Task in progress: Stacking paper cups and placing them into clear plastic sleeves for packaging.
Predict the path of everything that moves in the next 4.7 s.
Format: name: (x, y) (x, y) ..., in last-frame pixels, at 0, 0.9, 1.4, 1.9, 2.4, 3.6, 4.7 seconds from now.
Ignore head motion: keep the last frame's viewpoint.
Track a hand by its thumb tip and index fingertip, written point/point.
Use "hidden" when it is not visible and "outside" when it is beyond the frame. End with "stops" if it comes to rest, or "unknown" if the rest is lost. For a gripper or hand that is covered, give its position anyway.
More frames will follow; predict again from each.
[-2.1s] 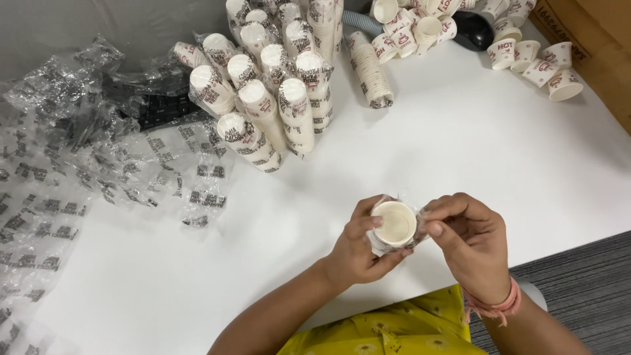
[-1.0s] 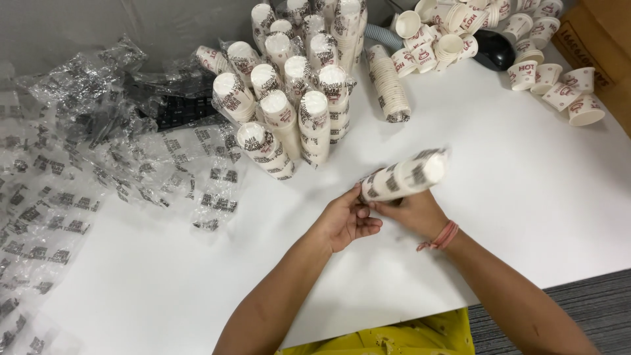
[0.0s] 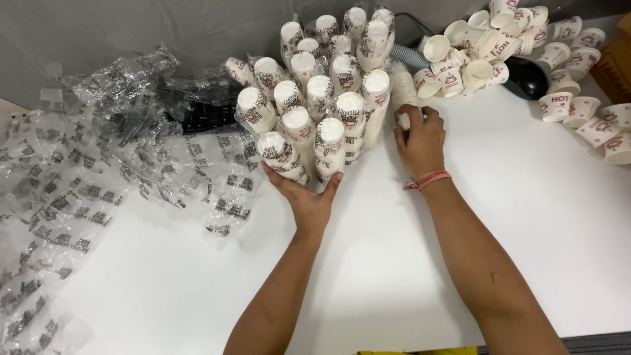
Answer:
plastic-sleeved stack of paper cups: (403, 93) (394, 94) (391, 83) stops
white printed paper cup: hidden hidden hidden (417, 91) (390, 190) (377, 197) (395, 210)
white printed paper cup: hidden hidden hidden hidden (461, 75) (406, 172) (403, 204)
short stack of paper cups: hidden hidden hidden hidden (481, 67) (481, 67) (428, 133)
left hand: (341, 174)/(265, 164) (346, 175)/(271, 152) (345, 174)/(273, 152) (344, 174)/(274, 149) (387, 206)/(361, 178) (391, 213)/(377, 182) (391, 211)/(379, 164)
right hand: (400, 127)/(407, 106) (378, 132)/(390, 110) (396, 118)/(393, 94) (412, 111)/(414, 97) (396, 169)/(390, 183) (410, 170)/(410, 156) (449, 121)/(439, 119)

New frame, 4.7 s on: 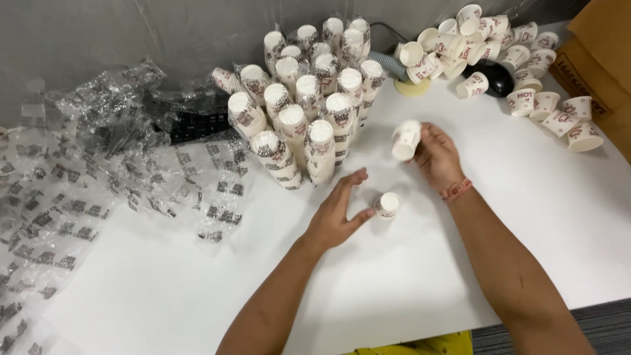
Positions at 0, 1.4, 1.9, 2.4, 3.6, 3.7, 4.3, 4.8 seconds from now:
short stack of paper cups: (406, 140) (348, 189) (354, 189) (339, 188) (348, 199) (351, 201) (361, 209) (350, 195)
white printed paper cup: hidden (407, 185) (383, 192) hidden hidden hidden hidden hidden
left hand: (375, 214)/(362, 169) (357, 205)/(341, 175) (364, 206)/(350, 175) (336, 199)/(339, 174) (339, 212)/(338, 185) (346, 218)/(339, 185) (362, 230)/(351, 194) (359, 210)/(351, 179)
right hand: (425, 129)/(415, 127) (410, 191)/(411, 164) (379, 213)/(375, 172) (393, 196)/(387, 167) (376, 210)/(363, 183) (373, 213)/(364, 182) (365, 224)/(362, 194) (387, 192)/(381, 166)

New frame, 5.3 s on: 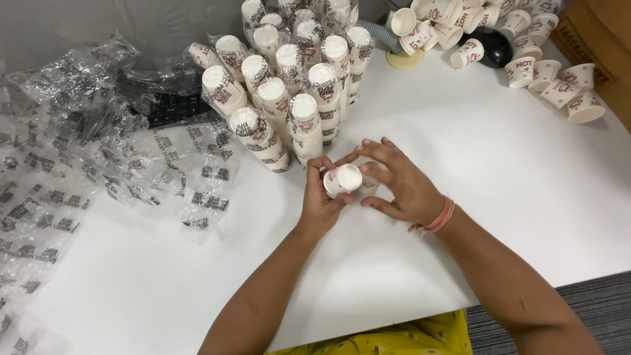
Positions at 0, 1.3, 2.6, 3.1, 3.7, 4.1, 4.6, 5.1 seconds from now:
stack of nested paper cups: hidden (380, 181) (394, 168) (406, 176) (408, 173) (407, 177) (405, 170) (409, 137)
white printed paper cup: (559, 94) (586, 95) (387, 155) hidden hidden hidden hidden hidden
white printed paper cup: (520, 71) (520, 71) (520, 71) (438, 105) (426, 149) (405, 176) hidden hidden
white printed paper cup: (543, 75) (543, 75) (543, 75) (543, 75) (543, 75) (543, 75) (533, 69) (426, 122)
left hand: (355, 198)/(336, 167) (382, 199)/(372, 154) (395, 168)/(381, 139) (421, 186)/(410, 158) (421, 187)/(409, 159) (417, 193)/(402, 139) (420, 182)/(411, 159) (418, 150)/(407, 124)
right hand: (362, 203)/(358, 166) (566, 109)/(604, 87) (391, 191)/(385, 156) (432, 117)/(438, 89) (428, 156)/(435, 126) (407, 195)/(399, 164) (513, 85)/(539, 56) (422, 138)/(408, 129)

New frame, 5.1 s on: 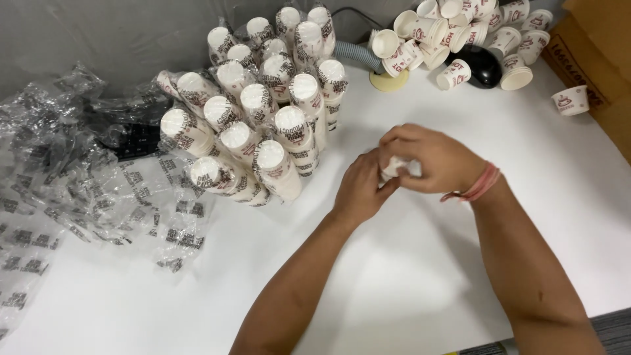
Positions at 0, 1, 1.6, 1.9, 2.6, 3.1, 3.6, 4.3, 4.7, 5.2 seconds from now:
stack of nested paper cups: (390, 171) (395, 166) (401, 165) (397, 169) (398, 172) (396, 173) (394, 175) (398, 181) (399, 179) (387, 185)
white printed paper cup: (454, 74) (424, 123) (404, 160) hidden hidden hidden hidden hidden hidden hidden
white printed paper cup: (397, 62) (397, 62) (394, 63) (408, 78) (462, 158) (397, 176) hidden hidden hidden hidden
white printed paper cup: hidden hidden hidden hidden (425, 164) (425, 164) (450, 149) (403, 176) hidden hidden
white printed paper cup: hidden hidden hidden hidden hidden hidden hidden (463, 136) (455, 133) (392, 179)
left hand: (401, 182)/(389, 155) (405, 182)/(392, 152) (413, 186)/(386, 135) (408, 188)/(382, 136) (404, 190)/(395, 155) (402, 194)/(391, 154) (402, 190)/(393, 154) (408, 206)/(394, 155) (406, 195)/(400, 161) (403, 196)/(401, 162)
right hand: (403, 175)/(387, 166) (426, 136)/(432, 116) (390, 83)/(385, 32) (406, 94)/(413, 66) (456, 152)/(484, 151) (399, 184)/(408, 162) (428, 161)/(455, 135) (426, 171)/(417, 147) (444, 144)/(457, 114) (409, 191)/(387, 176)

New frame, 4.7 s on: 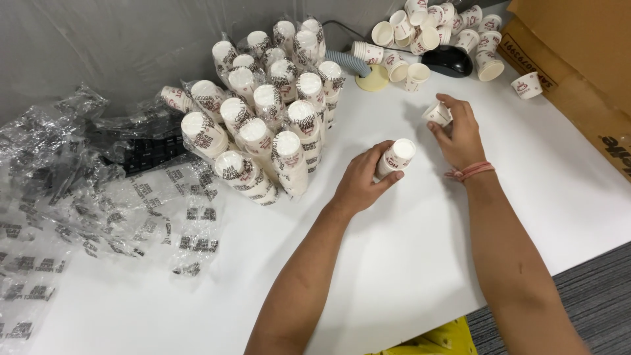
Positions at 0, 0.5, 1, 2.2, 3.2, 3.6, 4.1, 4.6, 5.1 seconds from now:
stack of nested paper cups: (395, 160) (383, 164) (385, 148) (383, 146) (381, 146) (377, 147) (380, 147) (370, 139) (367, 143)
white printed paper cup: (438, 114) (391, 157) hidden hidden hidden hidden hidden hidden hidden
white printed paper cup: (417, 77) (417, 77) (415, 74) (395, 145) hidden hidden hidden hidden hidden
white printed paper cup: (395, 67) (395, 67) (395, 67) (395, 67) (397, 106) (403, 141) (399, 146) hidden hidden
short stack of paper cups: (368, 52) (368, 52) (368, 52) (368, 52) (368, 52) (368, 52) (368, 52) (359, 49) (383, 49)
left hand: (404, 173)/(394, 144) (401, 175)/(395, 145) (401, 173)/(391, 141) (398, 173)/(386, 142) (397, 172)/(385, 144) (399, 175)/(385, 150) (403, 181)/(385, 141) (401, 177)/(384, 138) (404, 177)/(383, 136)
right hand: (429, 126)/(437, 98) (406, 167)/(385, 155) (409, 85)/(423, 68) (400, 114)/(391, 93) (411, 93)/(389, 90) (406, 159)/(395, 132) (391, 101)/(382, 91) (373, 75)/(356, 53) (377, 65)/(383, 41)

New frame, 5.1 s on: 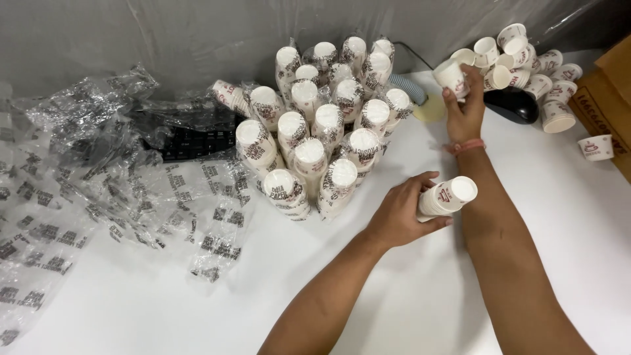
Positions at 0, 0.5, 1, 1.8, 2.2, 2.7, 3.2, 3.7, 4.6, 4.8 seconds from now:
stack of nested paper cups: (447, 198) (531, 244) stops
short stack of paper cups: (452, 78) (568, 157) (538, 225) (486, 190) (452, 167) (476, 194) (461, 172) (482, 199) (481, 199) (506, 218)
left hand: (452, 223)/(437, 174) (449, 209)/(425, 150) (509, 245)/(498, 184) (476, 205)/(456, 157) (450, 184)/(421, 143) (477, 218)/(443, 171) (460, 195)/(425, 155) (474, 218)/(444, 171) (473, 221)/(437, 169) (491, 243)/(457, 180)
right hand: (439, 93)/(453, 69) (577, 172)/(563, 128) (536, 238)/(528, 183) (477, 224)/(493, 155) (509, 204)/(516, 167) (460, 218)/(470, 162) (522, 204)/(543, 160) (467, 232)/(476, 163) (483, 230)/(491, 163) (482, 242)/(485, 198)

